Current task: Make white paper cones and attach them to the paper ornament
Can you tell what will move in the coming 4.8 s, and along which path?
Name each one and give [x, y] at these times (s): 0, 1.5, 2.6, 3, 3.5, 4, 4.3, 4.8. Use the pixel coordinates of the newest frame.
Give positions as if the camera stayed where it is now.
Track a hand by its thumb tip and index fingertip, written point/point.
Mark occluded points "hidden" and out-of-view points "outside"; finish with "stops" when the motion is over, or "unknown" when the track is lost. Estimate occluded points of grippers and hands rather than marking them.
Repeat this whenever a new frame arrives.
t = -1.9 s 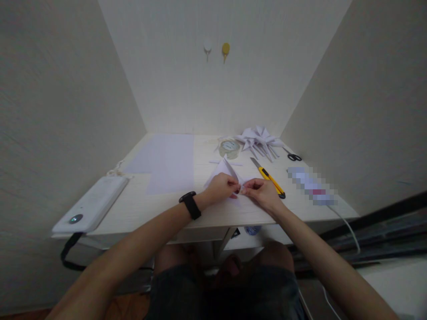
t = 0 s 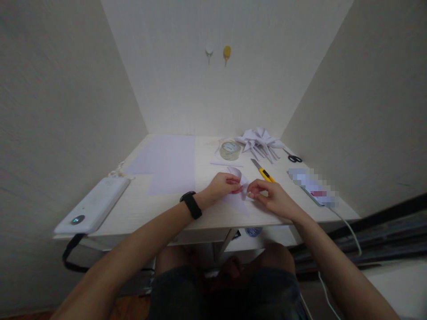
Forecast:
right hand: [249, 194]/[248, 194] [250, 219]/[239, 218] [247, 200]/[248, 193] [247, 199]/[248, 194] [247, 198]/[248, 193] [248, 193]/[250, 184] stops

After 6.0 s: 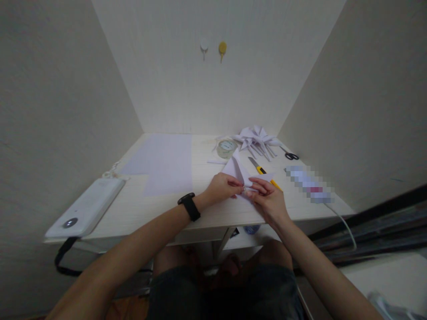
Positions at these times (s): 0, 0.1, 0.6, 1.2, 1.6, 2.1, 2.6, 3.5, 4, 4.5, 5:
white folded paper pinwheel piece: [240, 178] [240, 178] [240, 179] [241, 183] [241, 184] [241, 189] [239, 188] [233, 188] [232, 184] [230, 184] [228, 187]
left hand: [243, 191]/[243, 190] [243, 191]/[243, 190] [244, 192]/[244, 192] [246, 192]/[246, 191] [248, 192]/[246, 193] [243, 190]/[245, 192] [244, 193]/[245, 195] [231, 178]/[230, 173] [226, 173]/[224, 173] [225, 173]/[225, 175] [221, 180]/[226, 176]
right hand: [245, 193]/[249, 180] [245, 193]/[250, 180] [246, 192]/[251, 178] [246, 191]/[253, 177] [247, 191]/[252, 179] [249, 192]/[248, 177] [247, 196]/[245, 190] [247, 199]/[245, 197] [242, 185]/[243, 181] [236, 185]/[237, 184] [236, 186]/[237, 184]

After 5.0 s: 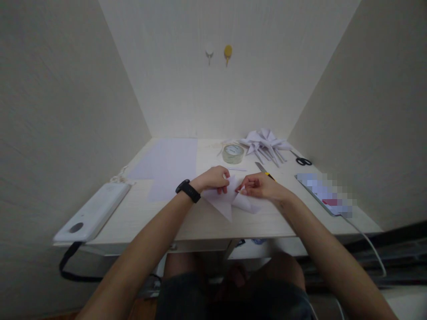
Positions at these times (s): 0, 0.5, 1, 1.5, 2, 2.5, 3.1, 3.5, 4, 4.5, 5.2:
white folded paper pinwheel piece: [233, 195] [233, 195] [232, 195] [236, 196] [237, 196] [237, 197] [237, 196] [237, 196] [237, 195] [236, 195] [236, 186]
left hand: [226, 186]/[231, 183] [236, 181]/[237, 186] [229, 188]/[238, 182] [233, 191]/[242, 183] [232, 192]/[243, 185] [233, 193]/[244, 186] [232, 192]/[244, 185] [233, 192]/[244, 185] [232, 192]/[242, 186] [233, 189]/[242, 183] [235, 183]/[244, 173]
right hand: [241, 194]/[242, 192] [240, 196]/[243, 194] [241, 199]/[239, 191] [244, 201]/[243, 196] [243, 202]/[243, 195] [242, 201]/[241, 194] [241, 201]/[240, 193] [241, 200]/[241, 193] [239, 199]/[240, 193] [238, 196]/[239, 191] [238, 183]/[240, 178]

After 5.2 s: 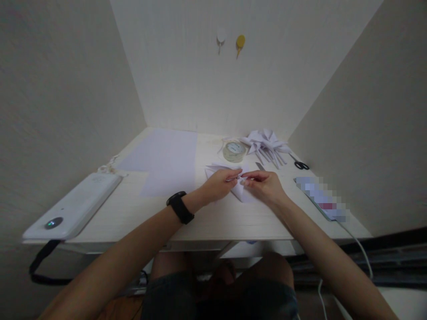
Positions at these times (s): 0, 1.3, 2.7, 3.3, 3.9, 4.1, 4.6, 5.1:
white folded paper pinwheel piece: [238, 185] [238, 185] [236, 184] [235, 195] [232, 193] [231, 193] [234, 191] [232, 190]
left hand: [238, 182]/[247, 173] [234, 179]/[236, 173] [215, 198]/[230, 192] [226, 184]/[226, 182] [224, 185]/[224, 175] [226, 188]/[224, 182] [228, 178]/[229, 174] [223, 175]/[223, 175]

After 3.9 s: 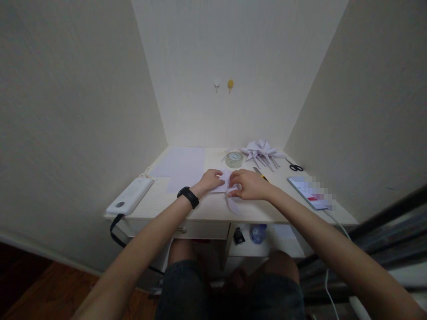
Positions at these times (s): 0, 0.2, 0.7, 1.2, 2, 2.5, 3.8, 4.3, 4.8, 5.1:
white folded paper pinwheel piece: [230, 188] [229, 188] [232, 187] [231, 187] [233, 188] [235, 188] [236, 195] stops
left hand: [224, 183]/[224, 177] [226, 185]/[224, 181] [228, 179]/[229, 175] [225, 177]/[225, 177] [230, 179]/[232, 182] [231, 187]/[230, 183] [232, 185]/[232, 185] [235, 189]/[235, 187] [238, 189]/[237, 187] [239, 189]/[238, 187]
right hand: [229, 194]/[229, 189] [231, 195]/[232, 191] [237, 195]/[236, 191] [237, 196]/[235, 190] [237, 197]/[237, 190] [237, 195]/[237, 192] [238, 201]/[237, 195] stops

